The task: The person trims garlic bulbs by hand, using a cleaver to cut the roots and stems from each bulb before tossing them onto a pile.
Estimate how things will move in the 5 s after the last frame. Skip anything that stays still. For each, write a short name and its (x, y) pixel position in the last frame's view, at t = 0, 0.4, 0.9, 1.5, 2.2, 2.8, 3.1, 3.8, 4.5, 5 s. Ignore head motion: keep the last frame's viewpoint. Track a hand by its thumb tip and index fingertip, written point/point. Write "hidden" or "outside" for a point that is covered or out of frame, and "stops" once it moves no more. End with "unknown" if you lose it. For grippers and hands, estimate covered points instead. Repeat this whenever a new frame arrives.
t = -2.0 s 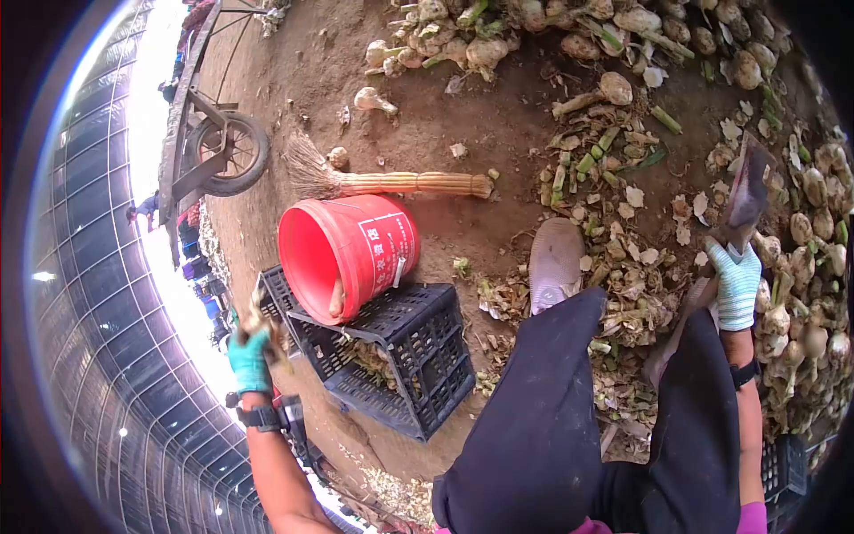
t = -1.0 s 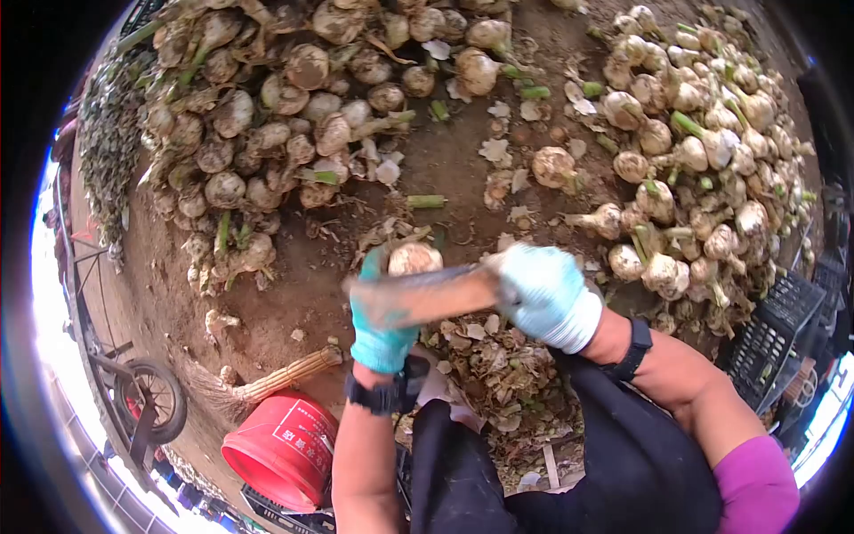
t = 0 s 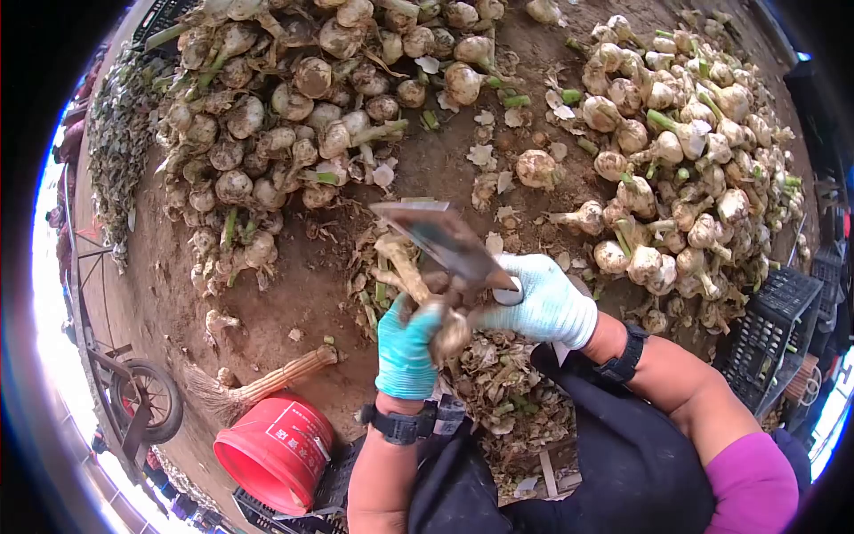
steel cleaver: (443, 243) (500, 211) (491, 176) (501, 207) (426, 373) (460, 220) (423, 254) (510, 215) (440, 335) (446, 279)
garlic bulb with thick stem: (447, 331) (368, 278) hidden hidden hidden hidden hidden hidden hidden hidden
dirt-speckled garlic bulb: hidden hidden hidden (458, 272) (440, 320) (457, 318) (451, 336) (744, 131) hidden hidden
dirt-speckled garlic bulb: hidden hidden hidden hidden (470, 298) hidden hidden (465, 296) (447, 297) (456, 337)
left hand: (434, 303)/(435, 278) (411, 285)/(398, 267) (330, 170)/(311, 189) (451, 310)/(433, 272) (418, 317)/(416, 293) (495, 332)/(434, 265) (445, 317)/(446, 297) (482, 311)/(440, 291) (445, 300)/(440, 265) (490, 358)/(469, 305)
right hand: (474, 322)/(469, 290) (516, 258)/(522, 247) (499, 237)/(511, 222) (510, 273)/(514, 252) (504, 340)/(496, 326) (471, 308)/(466, 295) (475, 315)/(474, 284) (524, 272)/(531, 256) (518, 319)/(504, 299) (515, 277)/(508, 266)

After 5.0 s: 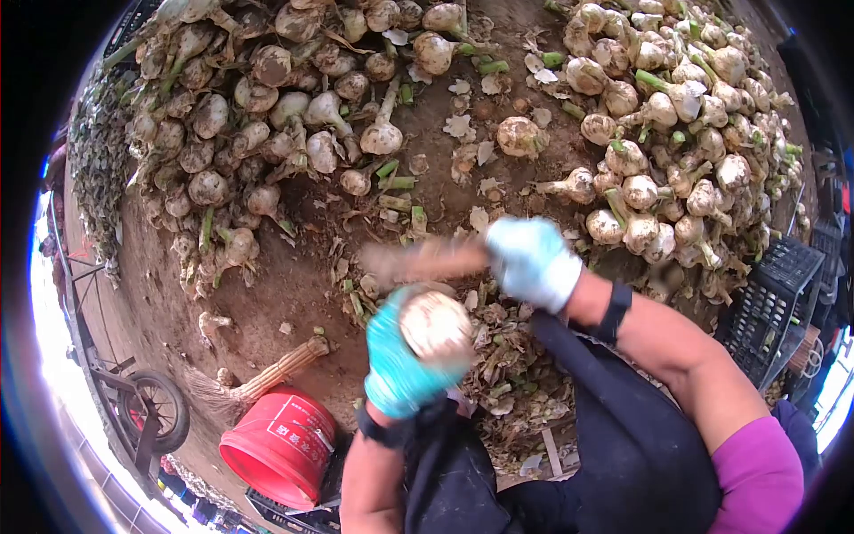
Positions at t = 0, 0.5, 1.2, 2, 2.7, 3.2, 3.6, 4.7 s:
steel cleaver: (427, 260) (402, 338) (434, 186) (494, 162) (410, 319) (452, 213) (456, 177) (499, 154)
dirt-speckled garlic bulb: (435, 326) (417, 287) (428, 289) (718, 103) hidden hidden hidden hidden
white garlic bulb: (323, 151) (323, 151) (323, 151) (323, 151) (412, 266) (459, 341) (446, 287) hidden
left hand: (475, 346)/(450, 289) (436, 292)/(412, 263) (423, 301)/(404, 261) (346, 186)/(336, 139) (365, 241)/(395, 225) (456, 339)/(443, 291) (441, 303)/(395, 258) (391, 170)/(402, 131)
right hand: (501, 254)/(493, 243) (489, 310)/(471, 291) (440, 303)/(436, 271) (507, 222)/(515, 207) (491, 293)/(483, 275) (505, 236)/(508, 229) (463, 298)/(457, 269) (520, 212)/(532, 192)

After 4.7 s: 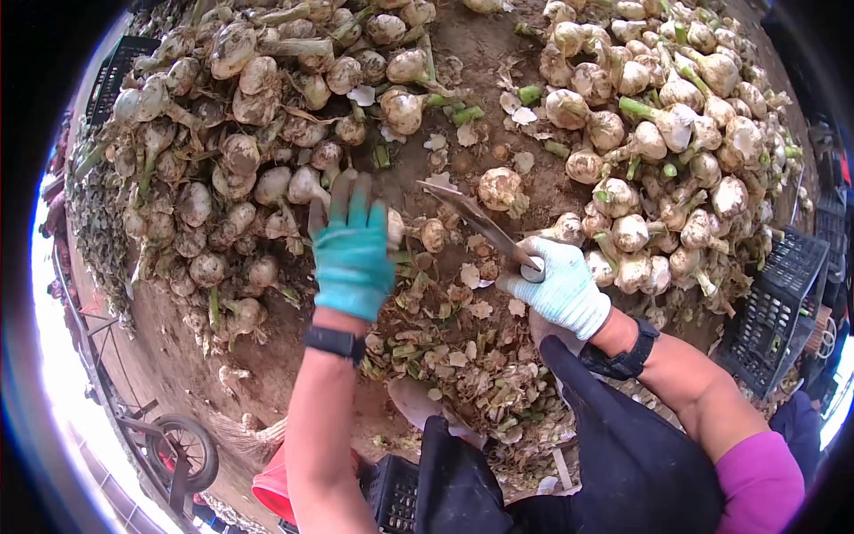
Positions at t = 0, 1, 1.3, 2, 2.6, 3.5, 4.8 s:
steel cleaver: (478, 224) (455, 262) (435, 269) (463, 228) (443, 215) (529, 225) (464, 229)
white garlic bulb: (391, 227) (467, 413) (441, 342) (475, 299) (447, 162) stops
small brownish garlic bulb: (434, 235) (434, 235) (434, 235) (434, 235) (434, 235) (426, 263) hidden
large pale garlic bulb: (272, 186) (272, 186) (272, 186) (272, 186) (272, 186) (272, 186) (267, 206)
left hand: (376, 245)/(380, 207) (489, 439)/(464, 383) (468, 370)/(403, 317) (396, 358)/(366, 293) (362, 267)/(335, 254) (441, 287)/(413, 239) (308, 230)/(262, 220)
right hand: (503, 283)/(514, 260) (505, 289)/(507, 286) (448, 373)/(443, 347) (487, 291)/(493, 271) (469, 285)/(476, 261) (527, 305)/(542, 286) (474, 294)/(486, 277)

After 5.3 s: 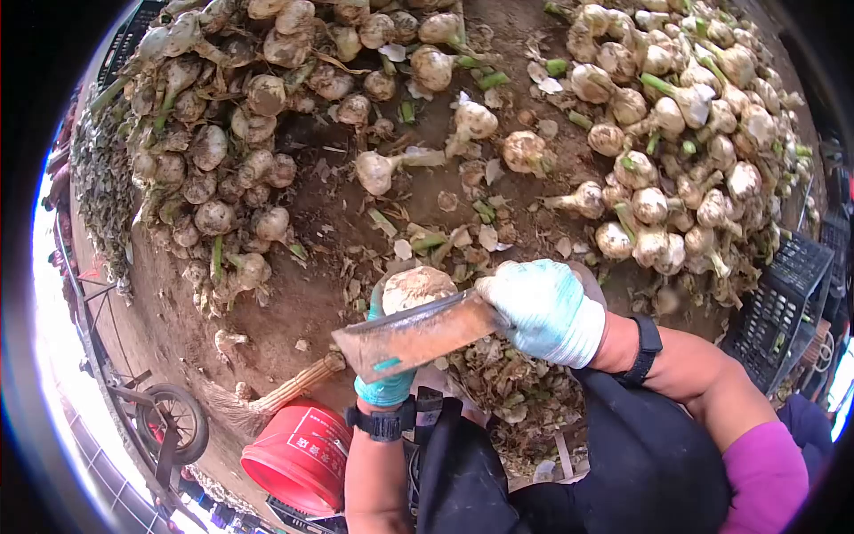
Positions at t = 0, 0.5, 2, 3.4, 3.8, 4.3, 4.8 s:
steel cleaver: (416, 334) (433, 372) (489, 186) (483, 194) (425, 240) (484, 193) (442, 172)
large pale garlic bulb: (418, 292) (421, 337) (760, 74) stops
white garlic bulb: (375, 171) (375, 171) (375, 171) (439, 346) (431, 333) (411, 301) hidden
left hand: (391, 313)/(394, 282) (387, 323)/(408, 309) (365, 187)/(368, 188) (486, 371)/(440, 311) (410, 319)/(400, 281) (400, 290)/(380, 263) (285, 204)/(255, 233)
right hand: (506, 317)/(485, 290) (495, 338)/(487, 325) (512, 243)/(522, 222) (509, 246)/(519, 244) (449, 344)/(446, 306) (508, 246)/(515, 228) (467, 233)/(474, 211)

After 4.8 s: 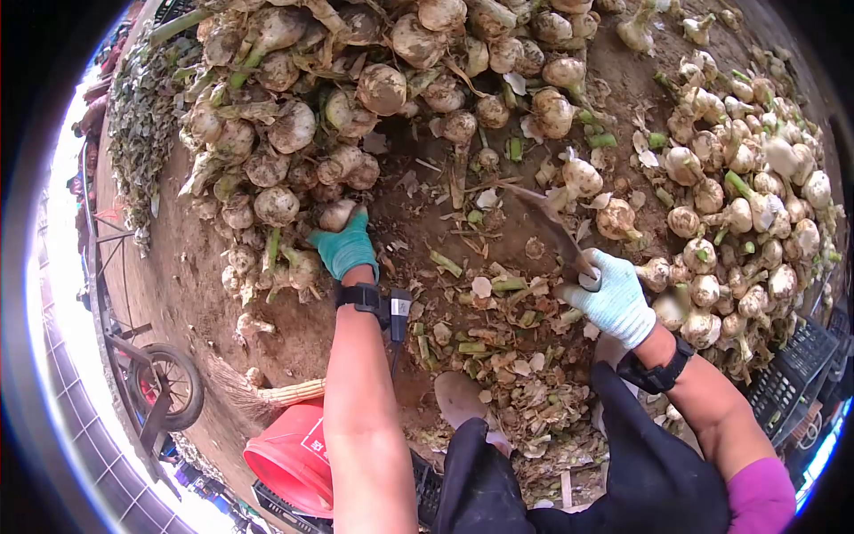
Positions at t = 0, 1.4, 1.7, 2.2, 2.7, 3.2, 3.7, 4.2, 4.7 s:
steel cleaver: (550, 227) (592, 287) (566, 315) (607, 269) (662, 226) (742, 234) (745, 240) (785, 276) (765, 242)
white garlic bulb: (580, 178) (580, 178) (580, 178) (580, 178) (586, 179) (712, 162) hidden hidden hidden
pinkish garlic bulb: (338, 216) (527, 386) (524, 385) (496, 366) (807, 147) hidden hidden hidden hidden
round muddy garlic bulb: (615, 219) (615, 219) (615, 219) (615, 219) (615, 219) (610, 223) (605, 226) (753, 157) hidden
left hand: (360, 209)/(317, 230) (563, 427)/(533, 354) (501, 390)/(510, 352) (489, 341)/(471, 317) (570, 212)/(568, 156) (711, 215)/(682, 147) (608, 243)/(600, 203) (756, 170)/(735, 123) (572, 100)/(555, 135)
right hand: (563, 294)/(571, 272) (577, 372)/(573, 363) (554, 421)/(547, 376) (615, 326)/(622, 310) (637, 290)/(638, 279) (694, 276)/(690, 267) (700, 281)/(699, 275) (737, 288)/(738, 269) (718, 274)/(713, 254)

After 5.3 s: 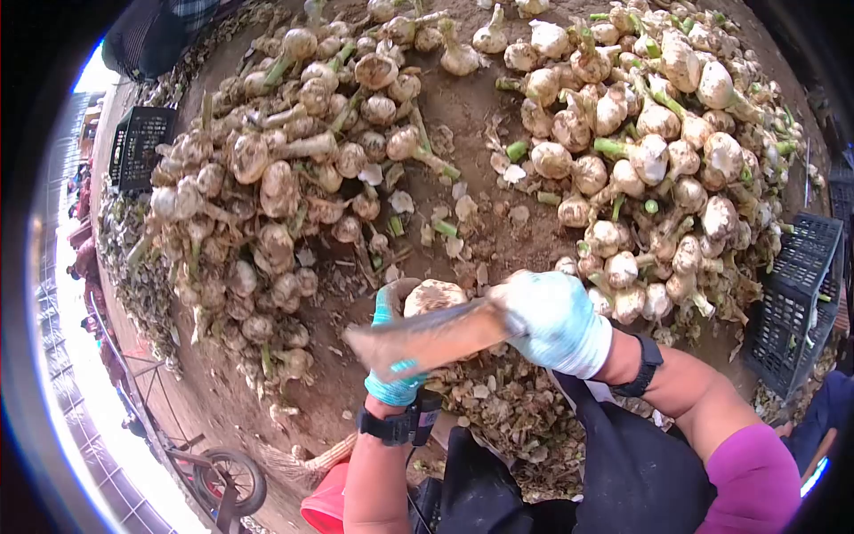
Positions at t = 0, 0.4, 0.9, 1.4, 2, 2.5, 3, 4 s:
steel cleaver: (427, 339) (436, 428) (432, 323) (420, 393) (493, 231) (410, 353) (435, 338) (427, 438)
garlic bulb with green stem: (435, 302) (436, 381) (447, 393) (433, 370) (734, 157) hidden hidden hidden
garlic bulb with dry brown stem: (347, 230) (347, 230) (347, 230) (347, 230) (345, 231) (421, 316) (447, 404) (437, 382)
left hand: (421, 308)/(419, 282) (452, 378)/(431, 351) (470, 427)/(423, 371) (433, 378)/(418, 365) (362, 244)/(333, 253) (426, 326)/(410, 297) (469, 420)/(441, 386) (424, 392)/(412, 368)
right hand: (507, 320)/(501, 302) (494, 386)/(481, 376) (455, 385)/(463, 379) (474, 365)/(465, 350) (497, 295)/(509, 277) (478, 334)/(474, 323) (498, 339)/(493, 334) (479, 404)/(470, 395)

